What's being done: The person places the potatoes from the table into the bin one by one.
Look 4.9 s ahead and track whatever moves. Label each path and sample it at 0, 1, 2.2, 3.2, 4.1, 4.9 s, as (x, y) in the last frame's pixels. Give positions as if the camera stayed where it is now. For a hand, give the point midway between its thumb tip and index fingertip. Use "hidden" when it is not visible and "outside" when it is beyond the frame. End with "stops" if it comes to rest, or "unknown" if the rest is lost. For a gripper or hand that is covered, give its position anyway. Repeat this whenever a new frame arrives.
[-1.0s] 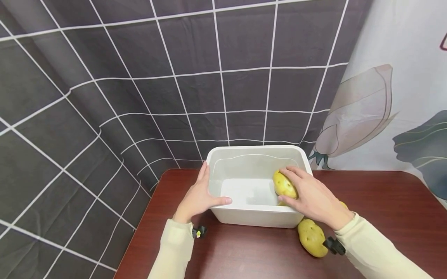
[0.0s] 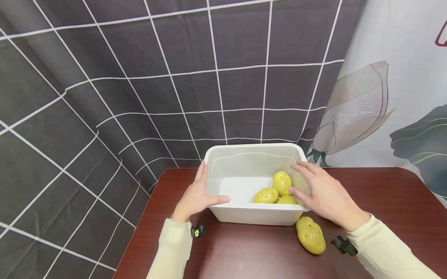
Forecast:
right hand: (294, 178) (321, 185) (340, 188) (345, 191) (343, 197) (337, 198)

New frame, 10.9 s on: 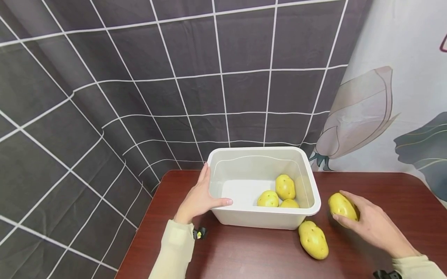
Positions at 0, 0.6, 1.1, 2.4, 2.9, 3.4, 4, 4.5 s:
yellow potato: (343, 208) (345, 208) (346, 207) (350, 204) (351, 203) (352, 203) stops
right hand: (342, 205) (343, 204) (344, 203) (349, 198) stops

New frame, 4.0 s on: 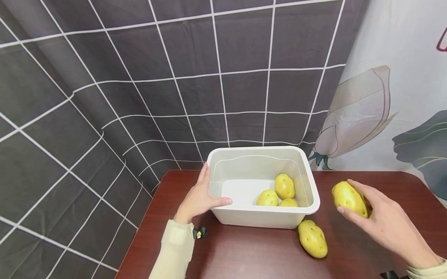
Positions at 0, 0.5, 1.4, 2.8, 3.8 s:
yellow potato: (350, 200) (348, 199) (345, 196) (336, 193) (327, 191)
right hand: (349, 195) (347, 195) (344, 192) (333, 188) (324, 187)

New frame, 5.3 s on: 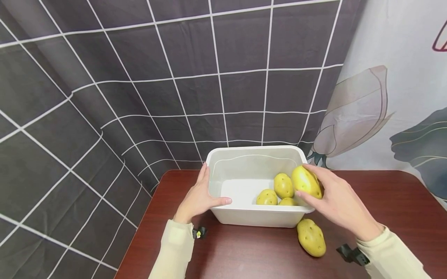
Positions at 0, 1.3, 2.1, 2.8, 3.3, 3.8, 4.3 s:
yellow potato: (307, 184) (293, 184) (292, 190) (273, 202) stops
right hand: (303, 179) (290, 179) (289, 180) (301, 182) (307, 187) (313, 193) (321, 199)

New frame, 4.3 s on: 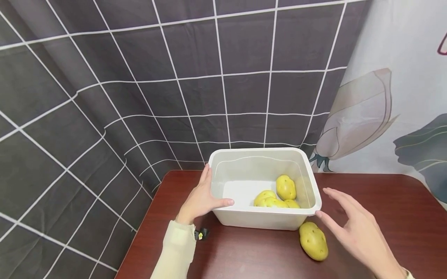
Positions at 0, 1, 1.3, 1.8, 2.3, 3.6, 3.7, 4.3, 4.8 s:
right hand: (324, 201) (324, 223) (317, 226) (316, 229) (314, 234) (310, 238) (311, 238) stops

